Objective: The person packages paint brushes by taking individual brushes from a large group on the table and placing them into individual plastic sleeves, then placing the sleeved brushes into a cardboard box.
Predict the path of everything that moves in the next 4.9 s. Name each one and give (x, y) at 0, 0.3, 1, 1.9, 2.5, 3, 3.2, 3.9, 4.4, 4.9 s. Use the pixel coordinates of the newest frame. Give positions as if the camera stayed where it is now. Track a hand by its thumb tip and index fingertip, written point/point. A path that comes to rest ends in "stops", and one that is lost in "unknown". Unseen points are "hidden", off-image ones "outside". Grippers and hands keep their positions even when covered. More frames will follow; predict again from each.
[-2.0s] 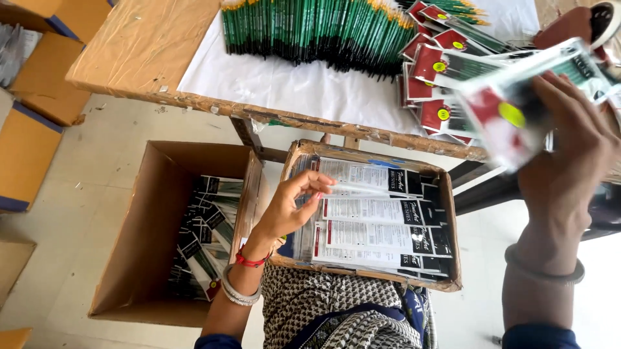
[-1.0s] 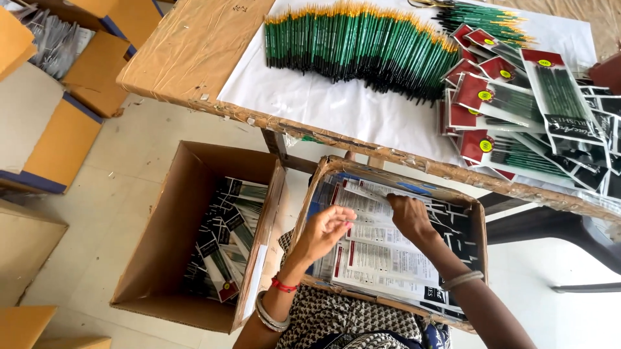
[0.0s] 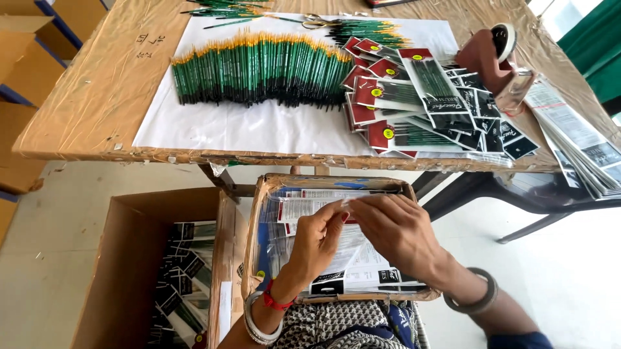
red and black paintbrush packet: (342, 247) (361, 249) (355, 251) (333, 250) (438, 95) (462, 85) stops
red and black paintbrush packet: hidden hidden hidden hidden (328, 209) (333, 210) (340, 209) (352, 238) (360, 246) (369, 259)
left hand: (345, 217)/(353, 206) (361, 233)/(369, 224) (343, 230)/(346, 224) (313, 232)/(316, 225) (265, 232)/(269, 235) (257, 238)/(261, 237) (239, 230)/(242, 226) (355, 242)/(356, 224) (353, 226)/(361, 218) (360, 242)/(369, 229)
right hand: (364, 218)/(361, 201) (368, 220)/(366, 207) (382, 229)/(383, 230) (358, 241)/(357, 225) (366, 185)/(359, 171) (335, 218)/(328, 198) (356, 207)/(342, 204) (347, 266)/(347, 241) (368, 226)/(370, 213) (417, 210)/(412, 207)

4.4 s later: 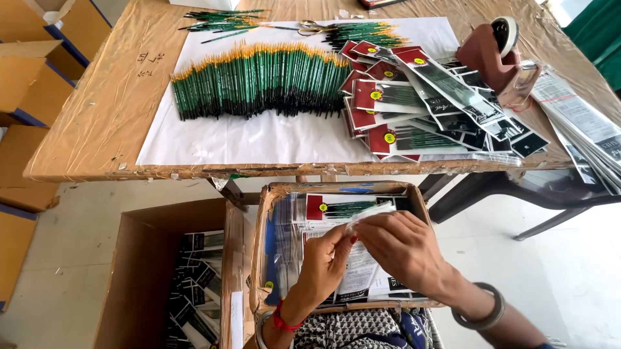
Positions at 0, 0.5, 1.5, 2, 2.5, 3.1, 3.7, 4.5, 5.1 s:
red and black paintbrush packet: (359, 260) (371, 272) (357, 253) (356, 273) (350, 277) (357, 277) (355, 280) (432, 86) hidden
plastic sleeve with printed card: hidden hidden (308, 257) (310, 251) (310, 251) (310, 251) (310, 251) (312, 253) (333, 234)
left hand: (354, 237)/(362, 228) (362, 253)/(371, 239) (285, 223)/(266, 205) (345, 229)/(352, 224) (331, 230)/(338, 226) (337, 240)/(337, 236) (326, 258)/(337, 251) (293, 246)/(280, 233) (324, 257)/(319, 234)
right hand: (368, 238)/(369, 225) (419, 218)/(413, 215) (365, 220)/(380, 205) (377, 223)/(376, 190) (398, 200)/(402, 170) (379, 230)/(378, 232) (381, 251)/(377, 248) (374, 172)/(369, 163) (344, 246)/(336, 228)

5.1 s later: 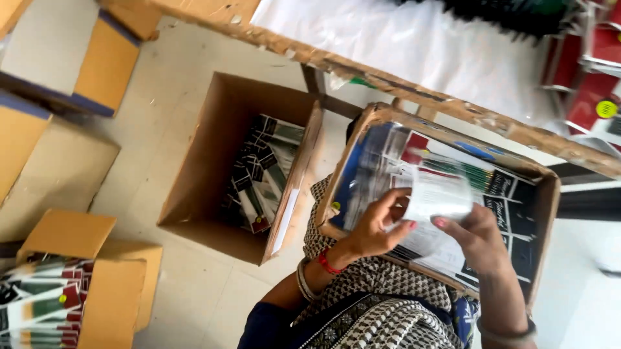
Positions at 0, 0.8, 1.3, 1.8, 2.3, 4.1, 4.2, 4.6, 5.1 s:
plastic sleeve with printed card: (437, 204) (466, 278) (534, 250) outside outside hidden hidden hidden hidden
red and black paintbrush packet: (465, 213) (465, 213) (465, 213) (465, 213) (465, 213) (465, 213) (465, 213) (465, 213) (460, 233)
left hand: (413, 223)/(418, 196) (435, 262)/(456, 230) (507, 245)/(513, 181) outside outside unknown
right hand: (438, 220)/(435, 195) (461, 262)/(461, 247) (548, 265)/(562, 255) outside outside (392, 274)/(392, 272) (393, 273)/(395, 273) (438, 236)/(437, 226) (449, 232)/(452, 222)

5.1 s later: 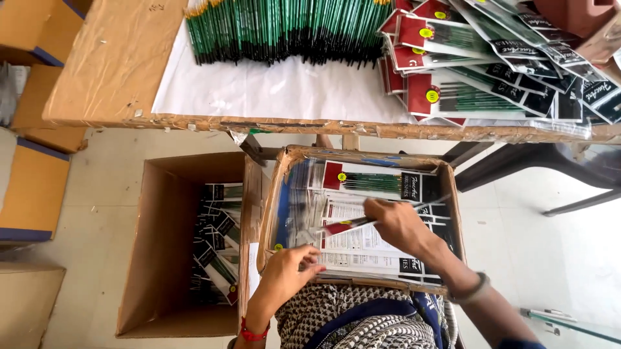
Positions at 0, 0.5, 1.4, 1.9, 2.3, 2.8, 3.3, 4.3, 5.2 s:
red and black paintbrush packet: (378, 218) (383, 246) (387, 245) (385, 248) (388, 253) (457, 252) hidden hidden hidden
red and black paintbrush packet: (378, 181) (378, 181) (378, 181) (378, 181) (378, 181) (378, 181) (373, 187) (388, 208) (369, 240)
left hand: (322, 270)/(319, 257) (372, 207)/(378, 203) (379, 206)/(388, 180) (373, 212)/(376, 208) (363, 219)/(376, 218) (326, 194)/(329, 201) (302, 199)/(306, 201) (366, 232)/(365, 208) (371, 217)/(379, 204)
right hand: (374, 220)/(373, 211) (408, 222)/(426, 195) (499, 182)/(492, 169) (428, 206)/(422, 204) (435, 220)/(427, 218) (441, 230)/(437, 218) (366, 188)/(360, 182) (387, 233)/(390, 226) (373, 206)/(371, 190)

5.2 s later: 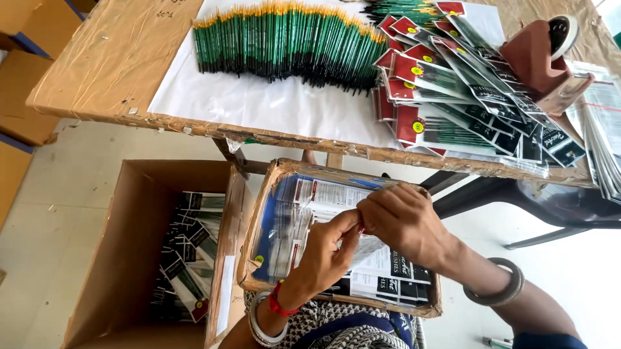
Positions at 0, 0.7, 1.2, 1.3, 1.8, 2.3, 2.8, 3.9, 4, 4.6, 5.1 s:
red and black paintbrush packet: (357, 250) (348, 251) (341, 260) (341, 259) (446, 278) (468, 146) hidden (441, 236) stops
red and black paintbrush packet: hidden hidden hidden hidden (343, 242) (349, 250) (347, 247) (380, 267) (367, 266) (351, 269) (343, 263)
left hand: (359, 228)/(366, 217) (335, 225)/(339, 215) (319, 245)/(329, 244) (319, 245)/(329, 242) (302, 223)/(305, 226) (299, 240)/(308, 229) (335, 256)/(330, 232) (372, 250)/(383, 232) (358, 243)/(368, 223) (336, 245)/(341, 238) (327, 245)/(332, 238)
right hand: (362, 217)/(361, 201) (384, 230)/(385, 228) (383, 239)/(378, 241) (377, 244)/(375, 239) (425, 241)/(411, 230) (347, 257)/(343, 230) (351, 268)/(350, 252) (469, 214)/(465, 212) (488, 209)/(484, 203) (390, 246)/(389, 244) (378, 241)/(376, 238)

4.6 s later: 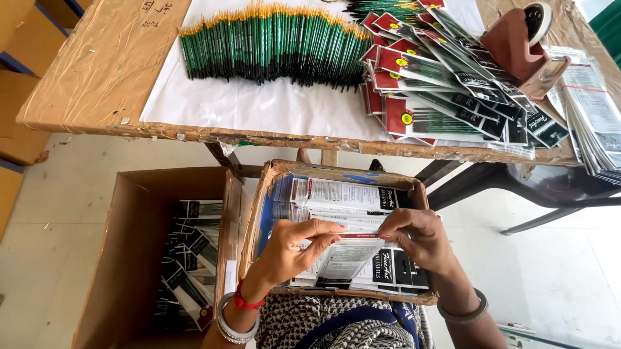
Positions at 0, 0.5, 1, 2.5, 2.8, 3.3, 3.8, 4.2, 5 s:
red and black paintbrush packet: (347, 257) (339, 252) (514, 141) hidden hidden hidden hidden hidden hidden
red and black paintbrush packet: hidden hidden (350, 260) (341, 250) (353, 244) (351, 252) (352, 251) (351, 253) (356, 250)
left hand: (333, 235)/(337, 228) (324, 235)/(329, 229) (305, 244)/(307, 235) (265, 237)/(265, 226) (335, 229)/(336, 214) (354, 219)/(361, 202) (348, 227)/(357, 209) (344, 232)/(347, 225) (335, 231)/(339, 224)
right hand: (387, 235)/(386, 234) (375, 232)/(373, 228) (437, 159)/(434, 130) (355, 267)/(356, 256) (347, 262)/(343, 251) (360, 217)/(353, 196) (487, 205)/(482, 195) (386, 227)/(388, 226) (377, 231)/(378, 212)

